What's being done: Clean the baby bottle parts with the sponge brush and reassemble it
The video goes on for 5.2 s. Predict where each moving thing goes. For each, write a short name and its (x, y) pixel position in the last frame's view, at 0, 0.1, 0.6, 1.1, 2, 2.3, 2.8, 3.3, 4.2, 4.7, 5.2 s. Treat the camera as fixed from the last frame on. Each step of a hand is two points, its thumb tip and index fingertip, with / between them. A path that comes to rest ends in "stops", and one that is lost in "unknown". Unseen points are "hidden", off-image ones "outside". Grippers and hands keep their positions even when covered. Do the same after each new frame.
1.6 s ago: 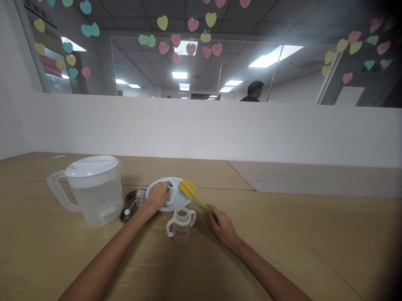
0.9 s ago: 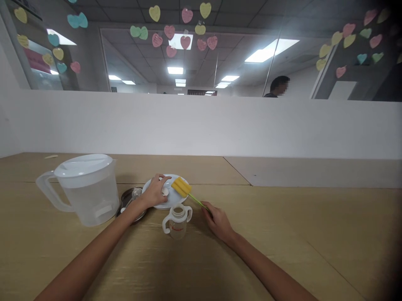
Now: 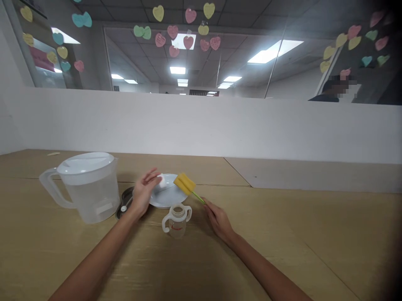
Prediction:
yellow sponge brush with green handle: (193, 194) (195, 192) (183, 193) (185, 195) (203, 204) (200, 206) (201, 199) (199, 198) (186, 190) (210, 196) (203, 201)
baby bottle with white handles: (177, 222) (177, 222) (177, 222) (177, 222) (160, 192) (169, 195) (165, 188) (164, 187) (158, 177) (157, 173) (183, 218)
white screw collar ring: (161, 181) (142, 183) (138, 207) (137, 211) stops
left hand: (161, 178)/(156, 169) (144, 179)/(140, 172) (145, 206)/(141, 202) (167, 219)/(164, 200) (161, 193)/(170, 180) (173, 196)/(184, 191) (167, 187)/(178, 181) (163, 189)/(176, 181) (156, 177)/(168, 171) (161, 176)/(165, 166) (187, 221)/(178, 192)
right hand: (206, 207)/(199, 197) (207, 205)/(200, 197) (206, 205)/(200, 197) (205, 206)/(199, 199) (207, 211)/(208, 218) (204, 214)/(204, 218) (204, 212)/(204, 215) (200, 206)/(195, 202) (201, 198)/(196, 194) (219, 199)/(217, 205) (210, 209)/(209, 212)

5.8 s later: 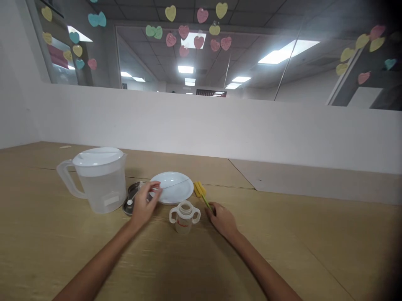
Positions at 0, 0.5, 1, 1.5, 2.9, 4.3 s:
clear nipple with weighted straw: (131, 200) hidden hidden hidden (178, 169) (178, 168)
thin wire straw brush: (175, 185) (175, 185) (175, 185) (174, 185) (188, 163) (190, 161)
left hand: (161, 193)/(160, 186) (137, 197)/(139, 189) (137, 198)/(138, 199) (135, 189)/(140, 189) (178, 172)/(181, 174) (178, 170)/(180, 174)
right hand: (209, 207)/(209, 206) (209, 207)/(208, 208) (209, 198)/(209, 196) (190, 178)/(188, 180) (202, 158)/(203, 148) (205, 154)/(206, 144)

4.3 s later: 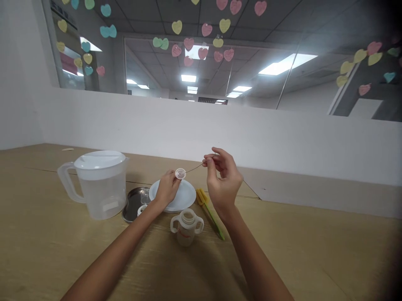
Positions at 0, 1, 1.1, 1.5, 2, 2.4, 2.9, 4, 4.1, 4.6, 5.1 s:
clear nipple with weighted straw: (180, 174) (183, 173) (183, 173) (182, 174) (181, 174) (174, 188) (176, 178) (178, 172) (179, 173) (181, 173) (184, 173)
thin wire straw brush: (197, 166) (188, 170) (188, 170) (189, 170) (190, 170) (204, 163) (190, 173) (183, 169) (184, 169) (186, 170) (188, 171)
left hand: (180, 176)/(182, 181) (183, 175)/(187, 176) (184, 176)/(187, 176) (183, 176)/(187, 176) (178, 178)/(179, 182) (171, 186)/(173, 190) (174, 180)/(176, 186) (180, 174)/(185, 173) (181, 174)/(186, 174) (183, 176)/(187, 179) (183, 176)/(184, 180)
right hand: (210, 160)/(211, 150) (190, 170)/(189, 171) (190, 171)/(188, 172) (185, 172)/(183, 174) (198, 169)/(193, 174) (215, 162)/(211, 165) (204, 161)/(203, 163) (186, 170)/(183, 172) (184, 172)/(182, 174) (186, 169)/(181, 172) (191, 166)/(190, 172)

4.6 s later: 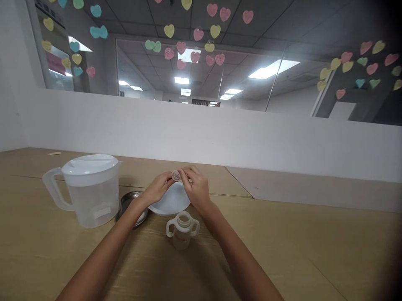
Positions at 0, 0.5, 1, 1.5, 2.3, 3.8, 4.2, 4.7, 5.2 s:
white screw collar ring: hidden hidden hidden hidden hidden (176, 186) (177, 182) (186, 181) (183, 216)
clear nipple with weighted straw: (176, 176) (178, 175) (175, 177) (171, 199) (191, 189) (177, 180) (177, 178) (186, 177) (186, 209)
thin wire straw brush: (181, 172) (183, 173) (191, 171) (183, 180) hidden hidden hidden hidden (166, 202)
left hand: (178, 178)/(182, 181) (178, 179)/(179, 183) (174, 179)/(175, 183) (172, 200)/(168, 205) (187, 197)/(188, 209) (178, 177)/(181, 182) (175, 172)/(176, 176) (180, 182)/(184, 173) (185, 233)/(178, 205)
right hand: (181, 171)/(176, 174) (186, 168)/(185, 174) (210, 161)/(206, 170) (188, 170)/(185, 173) (179, 188)/(180, 182) (167, 185)/(182, 154) (171, 182)/(182, 152) (179, 180)/(182, 178) (179, 216)/(183, 205)

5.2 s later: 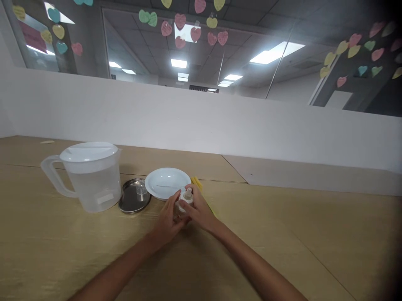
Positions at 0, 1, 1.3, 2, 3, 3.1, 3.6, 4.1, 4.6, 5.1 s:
white screw collar ring: (186, 200) (183, 203) (188, 208) (187, 206) (185, 204) (186, 204) (186, 205) (186, 205) (186, 204) (185, 198)
clear bottle cap: (141, 189) (141, 189) (141, 189) (141, 189) (141, 189) (142, 191) (189, 193) (191, 198) (193, 203) (189, 183)
left hand: (187, 214)/(180, 190) (186, 216)/(181, 192) (189, 222)/(182, 191) (190, 220)/(186, 197) (143, 193)/(142, 183) (141, 188)/(138, 182) (177, 203)/(175, 186) (181, 208)/(184, 193) (180, 207)/(182, 192) (179, 206)/(178, 191)
right hand: (182, 200)/(185, 190) (191, 220)/(188, 205) (191, 214)/(193, 197) (188, 210)/(192, 196) (185, 211)/(188, 198) (185, 211)/(188, 199) (184, 212)/(187, 200) (184, 212)/(187, 200) (184, 213)/(188, 201) (189, 205)/(187, 193)

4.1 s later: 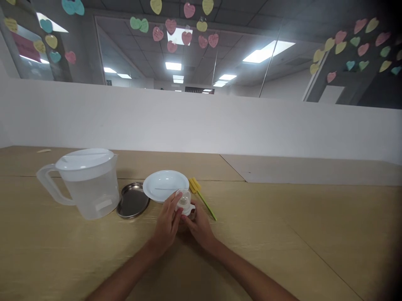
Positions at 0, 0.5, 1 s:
baby bottle with white handles: (183, 217) (184, 218) (182, 208)
clear bottle cap: (183, 199) (184, 200) (182, 191)
right hand: (182, 214)/(185, 201) (182, 214)/(186, 202) (186, 206)/(184, 194)

